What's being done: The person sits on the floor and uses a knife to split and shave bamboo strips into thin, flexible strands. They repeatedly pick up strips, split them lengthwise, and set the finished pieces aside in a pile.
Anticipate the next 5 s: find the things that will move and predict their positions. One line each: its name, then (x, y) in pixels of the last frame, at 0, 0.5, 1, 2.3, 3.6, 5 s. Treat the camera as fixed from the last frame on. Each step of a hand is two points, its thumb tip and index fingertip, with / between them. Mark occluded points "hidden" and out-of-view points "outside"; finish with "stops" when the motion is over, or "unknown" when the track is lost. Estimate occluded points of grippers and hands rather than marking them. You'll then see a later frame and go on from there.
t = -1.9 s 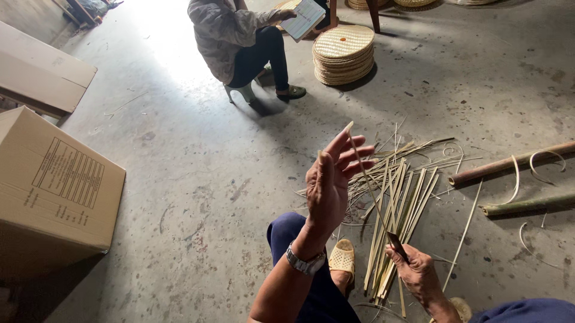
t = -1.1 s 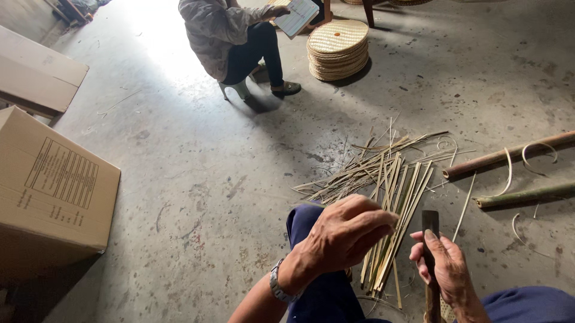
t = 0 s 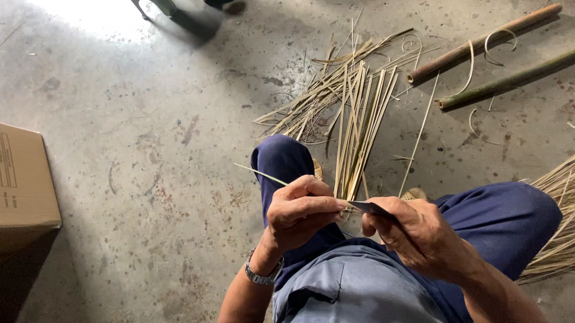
knife with dark blade and wooden handle: (391, 220) (376, 234) (368, 234) (365, 235) (362, 243) (362, 237)
left hand: (343, 217)/(341, 202) (346, 229)/(345, 209) (344, 231)/(344, 211) (344, 230)/(343, 214) (344, 231)/(341, 214) (341, 234)/(338, 219)
right hand: (374, 224)/(362, 203) (367, 239)/(361, 221) (361, 241)/(352, 224) (363, 239)/(351, 223) (365, 248)/(354, 225) (362, 243)/(351, 221)

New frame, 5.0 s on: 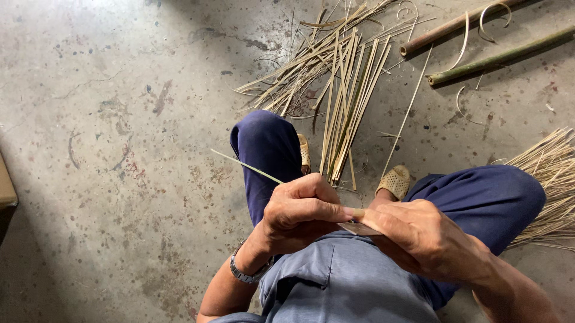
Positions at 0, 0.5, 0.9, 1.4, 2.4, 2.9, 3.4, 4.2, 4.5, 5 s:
knife with dark blade and wooden handle: (368, 231) (367, 232) (363, 230) (364, 217) (343, 194) (375, 190) (392, 204) (372, 193) (383, 189) (385, 192)
long thin bamboo strip: (279, 181) (278, 183) (275, 185) (271, 201) (263, 207) (340, 187) (270, 198) (276, 187) (262, 195) (265, 203)
left hand: (347, 230)/(347, 214) (349, 229)/(346, 215) (348, 226)/(344, 213) (352, 216)/(343, 207) (340, 202)/(332, 199) (338, 196)/(336, 192) (341, 191)/(339, 185) (350, 196)/(349, 182) (327, 191)/(330, 179) (330, 191)/(333, 177)
right hand: (367, 237)/(359, 215) (366, 237)/(356, 212) (369, 235)/(359, 214) (367, 221)/(352, 206) (348, 204)/(337, 190) (366, 199)/(356, 176) (367, 194)/(349, 180) (361, 205)/(347, 166) (367, 194)/(361, 158) (367, 187)/(358, 182)

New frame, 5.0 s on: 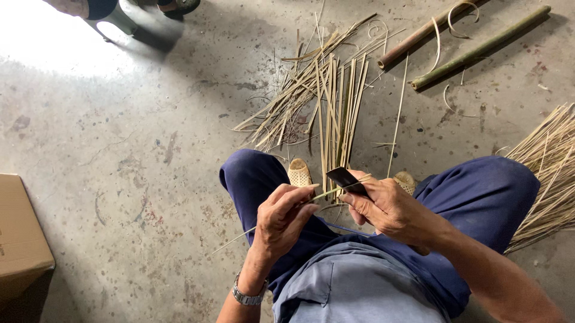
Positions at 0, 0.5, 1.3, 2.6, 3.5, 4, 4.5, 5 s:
knife with dark blade and wooden handle: (368, 199) (369, 203) (361, 188) (372, 209) (380, 196) (376, 200) (382, 196) (378, 199)
long thin bamboo strip: (255, 228) (256, 224) (310, 199) (352, 160) (380, 123) (379, 123) (394, 116) (398, 105)
left hand: (314, 207)/(313, 193) (309, 201)/(308, 189) (303, 207)/(302, 194) (325, 192)/(322, 177) (322, 203)/(315, 183) (321, 198)/(320, 184) (307, 207)/(308, 196) (326, 187)/(325, 173)
right hand: (350, 197)/(342, 194) (344, 195)/(340, 194) (345, 188)/(338, 169) (338, 185)/(333, 190) (347, 169)/(336, 166) (342, 174)/(331, 172) (348, 167)/(341, 171) (345, 173)/(335, 169)

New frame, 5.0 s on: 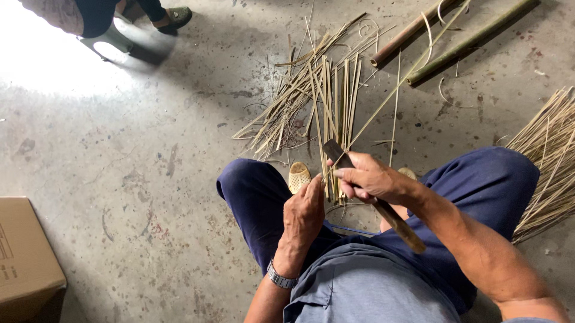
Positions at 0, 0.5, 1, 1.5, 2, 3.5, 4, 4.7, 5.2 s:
knife with dark blade and wooden handle: (373, 196) (375, 192) (376, 187) (368, 206) (367, 206) (361, 209) (369, 218) (378, 233) (373, 218)
long thin bamboo strip: (386, 100) (389, 98) (390, 99) (386, 104) (395, 103) (397, 104) (385, 103) (357, 100) (280, 91)
left hand: (322, 187)/(319, 173) (315, 197)/(315, 188) (317, 195)/(314, 191) (321, 188)/(320, 176) (321, 194)/(322, 177) (323, 189)/(323, 188) (324, 196)/(323, 195) (344, 165)/(341, 162) (319, 153)/(320, 146)
right hand: (338, 172)/(329, 168) (339, 170)/(336, 171) (338, 165)/(338, 167) (331, 181)/(328, 183) (331, 186)/(329, 187) (331, 187)/(330, 190) (330, 191)/(326, 185) (335, 193)/(337, 196) (347, 195)/(349, 199)

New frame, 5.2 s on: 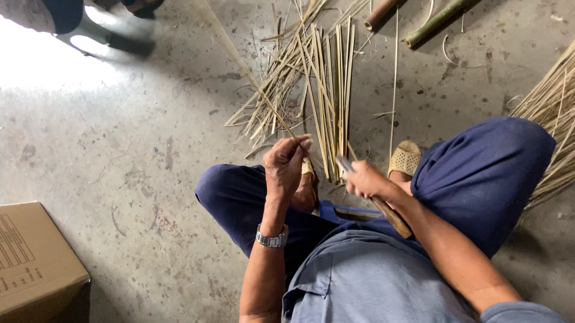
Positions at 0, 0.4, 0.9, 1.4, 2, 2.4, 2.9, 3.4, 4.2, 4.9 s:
knife with dark blade and wooden handle: (375, 197) (364, 185) (383, 185) (391, 199) (418, 210) (427, 214) (448, 215) (462, 211) (430, 195) (376, 243)
long thin bamboo strip: (253, 81) (245, 77) (285, 92) (247, 111) (279, 153) (291, 166) (291, 161) (284, 157) (352, 190) (353, 226)
left hand: (306, 144)/(306, 136) (315, 147)/(316, 137) (308, 144)/(303, 140) (283, 135)/(287, 131) (189, 109)/(187, 103) (193, 117)/(189, 113) (180, 114)/(182, 112) (143, 107)/(150, 103) (352, 205)/(346, 195) (343, 244)/(341, 225)
right hand: (346, 177)/(348, 180) (332, 173)/(333, 174) (353, 170)/(354, 173) (357, 190)/(359, 192) (393, 217)/(396, 219) (403, 214)/(400, 217) (420, 215)/(418, 212) (430, 204)/(423, 201) (416, 203)/(398, 180) (377, 251)/(357, 228)

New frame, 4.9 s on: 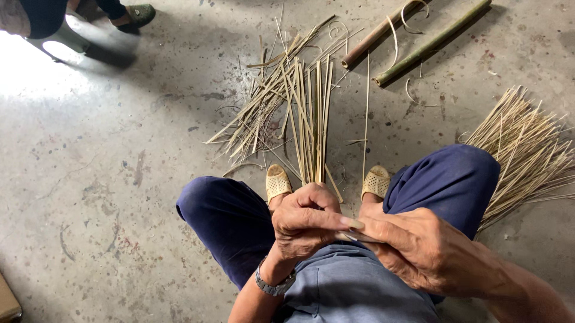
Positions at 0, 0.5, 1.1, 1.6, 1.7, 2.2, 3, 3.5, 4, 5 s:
knife with dark blade and wooden handle: (373, 240) (366, 242) (364, 242) (364, 248) (364, 248) (361, 244) (364, 242) (363, 246) (371, 245) (363, 247)
right hand: (372, 249)/(358, 226) (372, 254)/(350, 225) (371, 256)/(358, 233) (374, 264)/(362, 241) (377, 263)/(362, 240) (368, 259)/(361, 241) (370, 255)/(361, 236) (369, 253)/(363, 235) (375, 258)/(361, 235) (369, 258)/(352, 236)

